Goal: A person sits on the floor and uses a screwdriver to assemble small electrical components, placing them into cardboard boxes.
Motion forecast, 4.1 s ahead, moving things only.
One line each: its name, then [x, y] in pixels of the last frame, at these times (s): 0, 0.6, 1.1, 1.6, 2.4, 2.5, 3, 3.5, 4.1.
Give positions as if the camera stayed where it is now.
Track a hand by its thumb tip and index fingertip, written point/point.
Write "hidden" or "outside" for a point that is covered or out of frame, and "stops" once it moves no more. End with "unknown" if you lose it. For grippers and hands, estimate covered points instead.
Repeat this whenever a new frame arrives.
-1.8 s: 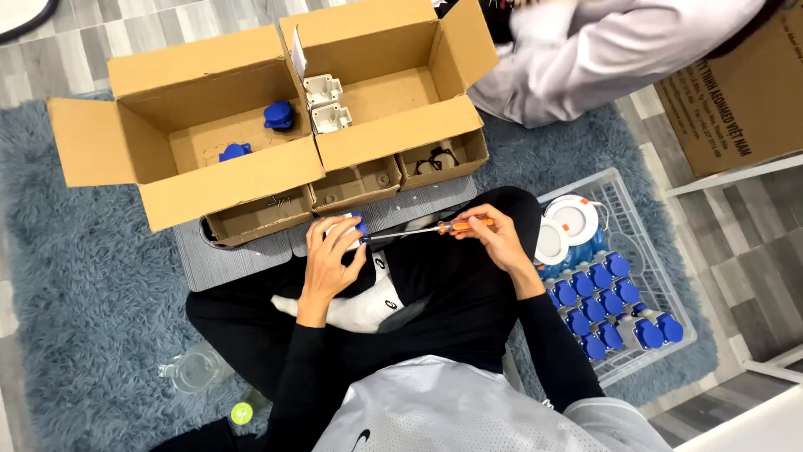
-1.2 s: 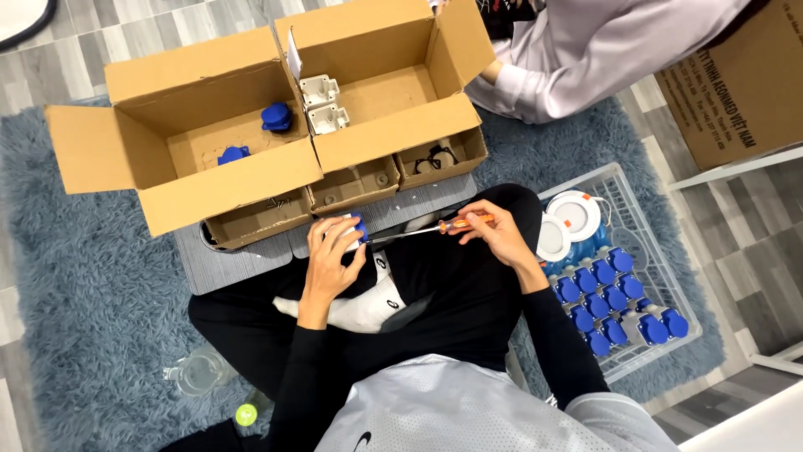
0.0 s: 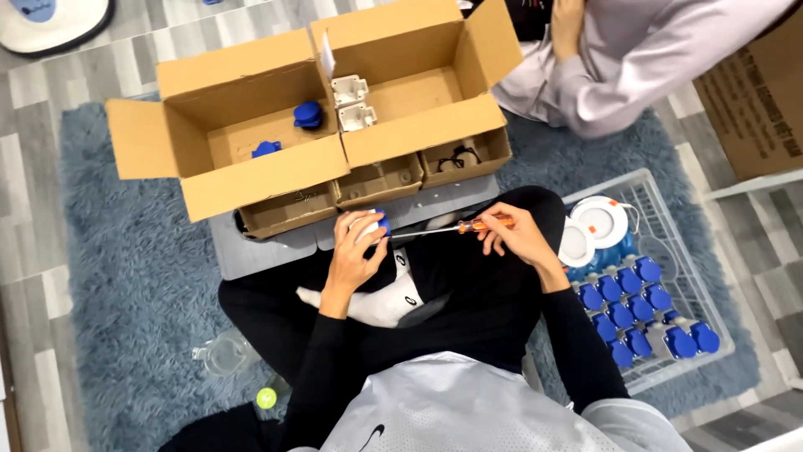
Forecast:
orange-handled screwdriver: [455, 227] [456, 226] [456, 227] [458, 227] [454, 233] [453, 233] [453, 233] [406, 321] [405, 331]
left hand: [388, 235]/[388, 229] [383, 240]/[389, 229] [382, 240]/[387, 231] [383, 239]/[387, 230] [386, 235]/[386, 227] [387, 235]/[385, 226] [368, 230]/[373, 226] [317, 219]/[314, 221] [386, 413]/[393, 404]
right hand: [486, 215]/[480, 220] [483, 216]/[476, 213] [481, 214]/[473, 214] [481, 218]/[475, 218] [490, 225]/[484, 220] [491, 225]/[484, 220] [492, 224]/[484, 221] [448, 302]/[441, 298] [446, 331]/[442, 324]

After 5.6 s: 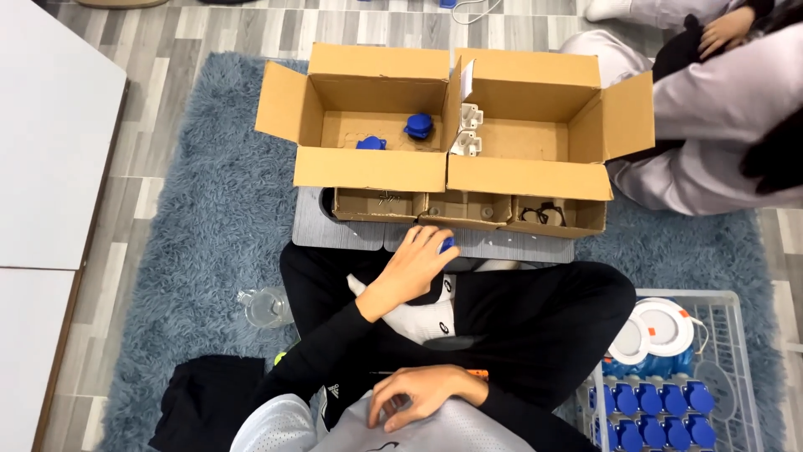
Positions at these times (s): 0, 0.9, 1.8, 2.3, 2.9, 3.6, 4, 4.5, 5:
orange-handled screwdriver: [467, 373] [467, 373] [467, 373] [467, 373] [435, 376] [483, 376] [486, 434] outside outside
blue socket cover with black core: [447, 245] [439, 265] [443, 280] [425, 274] [410, 266] [383, 294] [402, 340] [398, 401] [389, 436]
left hand: [427, 263]/[450, 251] [443, 280]/[448, 262] [455, 297]/[440, 276] [435, 295]/[416, 265] [403, 273]/[412, 247] [371, 287]/[388, 275] [413, 324]/[416, 319] [416, 374]/[415, 370] [406, 403]/[405, 404]
right hand: [391, 431]/[376, 426] [408, 408]/[399, 411] [488, 261]/[480, 261] [598, 211]/[601, 199] [475, 388]/[472, 383] [494, 359]/[486, 348] [491, 383]/[492, 366] [497, 424]/[497, 411] [497, 447]/[497, 435]

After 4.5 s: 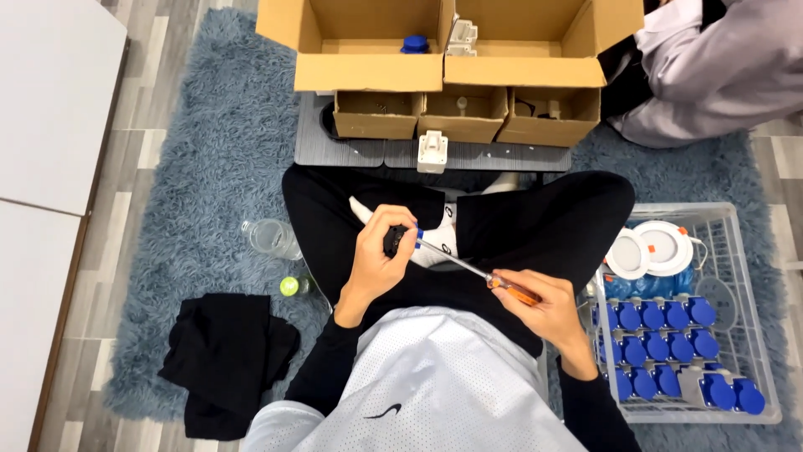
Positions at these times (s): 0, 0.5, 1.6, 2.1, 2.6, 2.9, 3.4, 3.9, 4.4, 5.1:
orange-handled screwdriver: [484, 275] [483, 300] [459, 289] [461, 292] [455, 292] [453, 290] [458, 290] [450, 290] [455, 287] [451, 294]
blue socket cover with black core: [400, 240] [393, 261] [385, 246] [388, 244] [385, 242] [379, 240] [387, 241] [383, 237] [387, 224] [449, 243]
left hand: [417, 230]/[416, 229] [407, 250]/[407, 254] [404, 226]/[402, 240] [406, 228]/[402, 244] [403, 223]/[401, 240] [396, 220]/[394, 234] [403, 224]/[400, 240] [395, 219]/[396, 235] [408, 242]/[397, 208] [441, 220]/[460, 231]
right hand: [496, 290]/[495, 276] [496, 305]/[496, 290] [478, 296]/[465, 295] [474, 303]/[469, 288] [472, 297]/[459, 303] [465, 303]/[456, 294] [467, 304]/[466, 288] [465, 296]/[453, 303] [469, 295]/[468, 283] [435, 259]/[440, 214]

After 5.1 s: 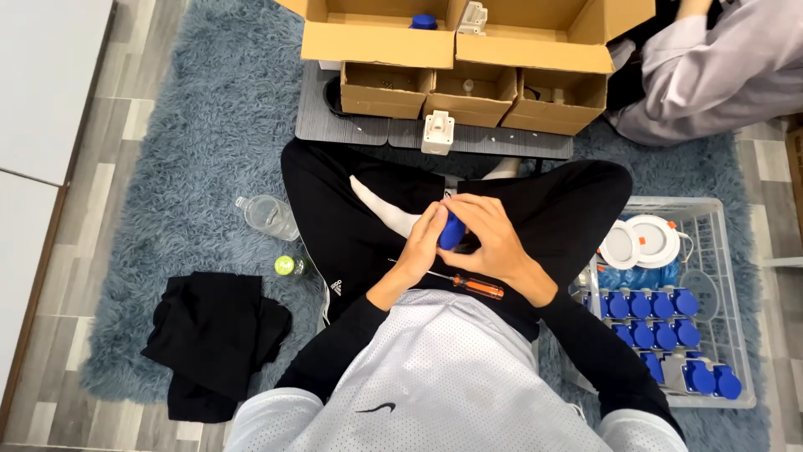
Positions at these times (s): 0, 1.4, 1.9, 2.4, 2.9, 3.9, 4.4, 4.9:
blue socket cover with black core: [450, 229] [454, 219] [453, 213] [455, 215] [454, 218] [459, 217] stops
left hand: [443, 206]/[461, 218] [450, 219]/[454, 198] [462, 241]/[452, 192] [461, 234]/[454, 195] [449, 218]/[454, 192] [462, 236]/[459, 202] [450, 221]/[454, 194] [462, 237]/[457, 194]
right hand: [435, 245]/[444, 198] [442, 243]/[459, 196] [465, 225]/[467, 194] [471, 225]/[466, 197] [466, 228]/[458, 211] [481, 216]/[471, 193] [465, 231]/[460, 214] [466, 224]/[467, 194]

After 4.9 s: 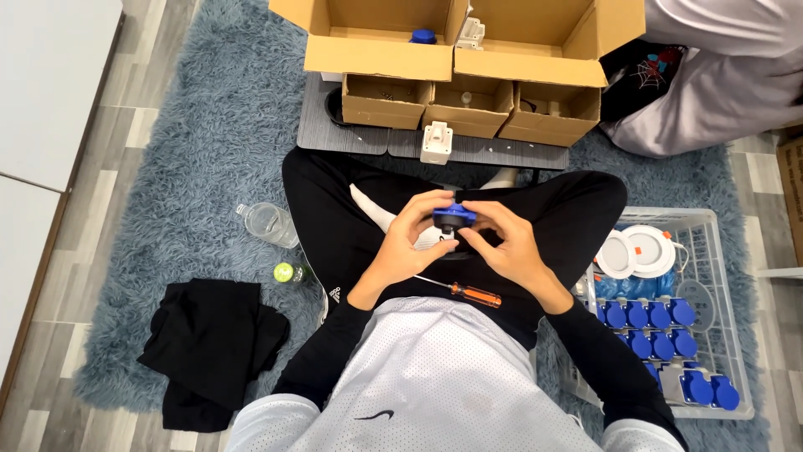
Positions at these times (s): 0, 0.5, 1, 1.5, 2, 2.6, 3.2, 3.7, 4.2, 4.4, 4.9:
blue socket cover with black core: [454, 218] [443, 196] [387, 15] [406, 37] [406, 37] hidden hidden hidden hidden hidden hidden
left hand: [459, 243]/[454, 200] [437, 189]/[444, 182] [386, 18]/[378, 5] [395, 102]/[395, 91] [344, 173]/[345, 171] [393, 192]/[393, 193] [412, 166]/[409, 158] [446, 166]/[425, 126] [455, 171]/[436, 131] [456, 172]/[438, 132] [461, 181]/[440, 135]
right hand: [463, 230]/[465, 201] [474, 217]/[481, 188] [563, 199]/[575, 181] [564, 195]/[595, 177] [581, 174]/[601, 171] [576, 179]/[605, 172] [536, 176]/[540, 169] [479, 169]/[485, 154] [477, 160]/[476, 157] [459, 151]/[459, 146] [454, 154]/[450, 151]

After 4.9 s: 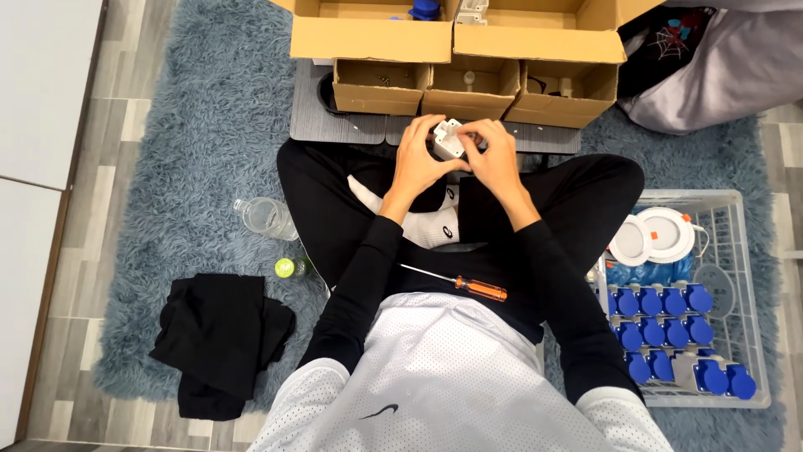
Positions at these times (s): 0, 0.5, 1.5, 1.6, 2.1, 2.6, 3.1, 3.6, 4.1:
right hand: [461, 136]/[458, 133] [462, 137]/[459, 133] [464, 137]/[463, 133] [464, 137]/[462, 133] [465, 138]/[459, 131] [466, 138]/[461, 132] [461, 139]/[458, 134] [480, 128]/[478, 119] [459, 146]/[454, 141]

